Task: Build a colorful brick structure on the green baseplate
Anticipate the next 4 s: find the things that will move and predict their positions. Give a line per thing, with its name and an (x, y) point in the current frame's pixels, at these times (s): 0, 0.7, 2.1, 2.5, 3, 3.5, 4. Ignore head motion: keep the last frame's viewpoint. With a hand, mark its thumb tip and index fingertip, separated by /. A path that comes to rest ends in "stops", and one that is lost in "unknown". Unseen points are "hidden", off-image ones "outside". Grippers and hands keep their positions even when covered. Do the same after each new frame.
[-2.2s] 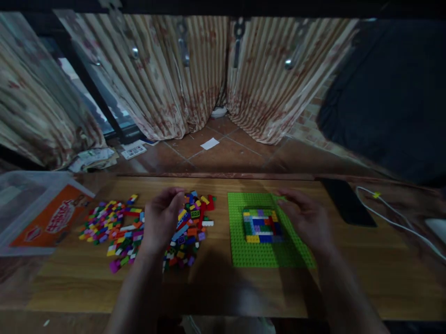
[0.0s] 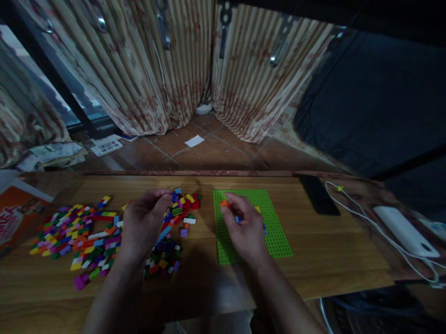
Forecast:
orange brick: (224, 204) (258, 209) stops
lavender brick: (184, 233) (184, 233) (184, 233) (184, 233) (184, 233) (187, 235) (269, 213)
left hand: (172, 197)/(171, 195) (182, 198)/(183, 196) (171, 198)/(175, 197) (156, 195)/(162, 195) (154, 195)/(160, 196) (160, 195)/(162, 194) (168, 195)/(171, 194)
right hand: (226, 208)/(223, 197) (257, 211)/(256, 205) (276, 190)/(277, 193) (245, 208)/(244, 206) (189, 243)/(179, 237) (186, 239)/(182, 238) (269, 215)/(270, 210)

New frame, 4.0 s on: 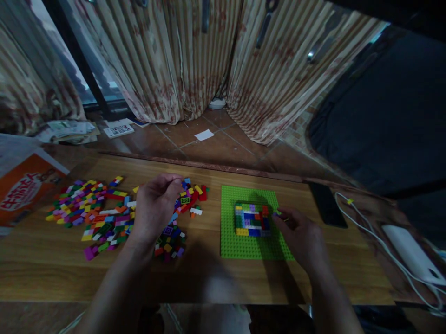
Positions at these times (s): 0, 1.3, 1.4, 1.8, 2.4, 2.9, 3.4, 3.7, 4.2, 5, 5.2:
lavender brick: (276, 214) (272, 215) (272, 215) (266, 217) stops
white brick: (196, 211) (196, 211) (196, 211) (196, 211) (196, 211) (196, 211) (196, 211) (196, 211) (192, 211) (213, 209) (223, 212)
left hand: (181, 182)/(183, 182) (184, 184)/(187, 184) (183, 183)/(188, 184) (182, 183)/(187, 185) (185, 184)/(188, 184) (182, 183)/(184, 181) (161, 176)/(165, 177) (162, 178)/(165, 178) (156, 178)/(161, 178) (213, 209)/(214, 208) (224, 213)/(226, 214)
right hand: (276, 215)/(277, 211) (269, 214)/(271, 211) (271, 213)/(272, 212) (266, 214)/(270, 210) (264, 214)/(266, 217) (290, 200)/(285, 210) (232, 219)/(229, 217) (203, 221)/(196, 218) (195, 214)/(189, 209) (216, 212)/(212, 211) (229, 215)/(223, 216)

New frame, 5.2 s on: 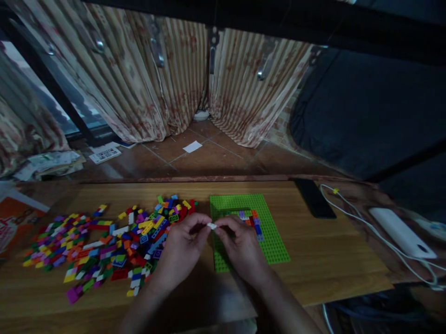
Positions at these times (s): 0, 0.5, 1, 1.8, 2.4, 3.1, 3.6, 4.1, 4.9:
white brick: (212, 225) (249, 219) stops
left hand: (211, 227)/(214, 228) (228, 227)/(234, 214) (236, 234)/(242, 218) (241, 235)/(243, 221) (241, 237)/(243, 221) (244, 241)/(243, 222) (242, 241)/(244, 222) (243, 240)/(244, 221) (242, 236)/(243, 220)
right hand: (217, 228)/(212, 230) (256, 218)/(252, 220) (256, 216)/(250, 216) (255, 212)/(254, 208) (253, 212)/(253, 210) (246, 214)/(252, 212) (256, 208)/(252, 213) (253, 213)/(252, 211) (261, 208)/(253, 212)

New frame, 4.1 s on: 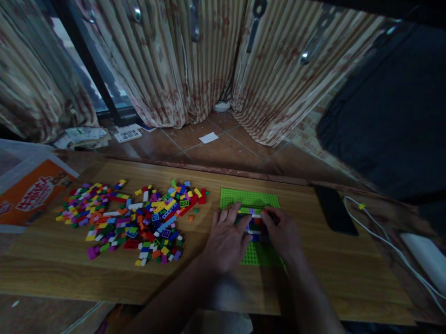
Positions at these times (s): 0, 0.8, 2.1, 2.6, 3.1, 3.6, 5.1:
small purple brick: (177, 254) (177, 254) (177, 254) (177, 254) (185, 245) (252, 217) hidden
left hand: (249, 237)/(253, 218) (249, 232)/(252, 217) (205, 196)/(214, 195) (107, 173)/(116, 173) (135, 173)/(141, 174) (216, 207)/(221, 203) (196, 211)/(203, 203)
right hand: (263, 212)/(263, 210) (273, 208)/(263, 211) (232, 224)/(231, 218) (173, 265)/(175, 261) (186, 250)/(183, 248) (252, 222)/(252, 215) unknown

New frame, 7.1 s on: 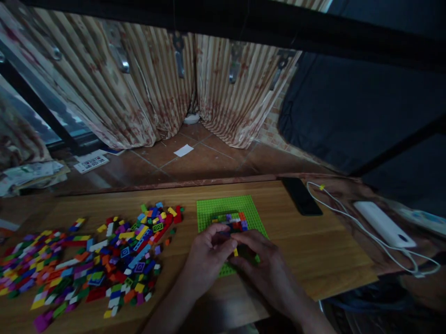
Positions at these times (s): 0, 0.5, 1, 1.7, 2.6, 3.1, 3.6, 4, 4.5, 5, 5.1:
yellow brick: (236, 250) (241, 228) stops
small green brick: hidden hidden hidden hidden hidden hidden hidden (140, 213) (194, 221) (251, 230) (250, 228)
left hand: (237, 242)/(232, 231) (243, 242)/(239, 229) (246, 242)/(240, 227) (250, 247)/(244, 229) (222, 229)/(223, 218) (220, 240)/(227, 231) (185, 244)/(203, 234) (151, 259)/(172, 247) (118, 252)/(128, 235) (228, 248)/(234, 237) (229, 245)/(234, 236)
right hand: (234, 257)/(228, 240) (241, 235)/(237, 220) (245, 229)/(244, 215) (241, 224)/(244, 215) (249, 214)/(246, 210) (238, 223)/(240, 219) (203, 226)/(207, 218) (136, 211)/(143, 207) (152, 223)/(159, 218) (254, 233)/(250, 222) (253, 234)/(247, 222)

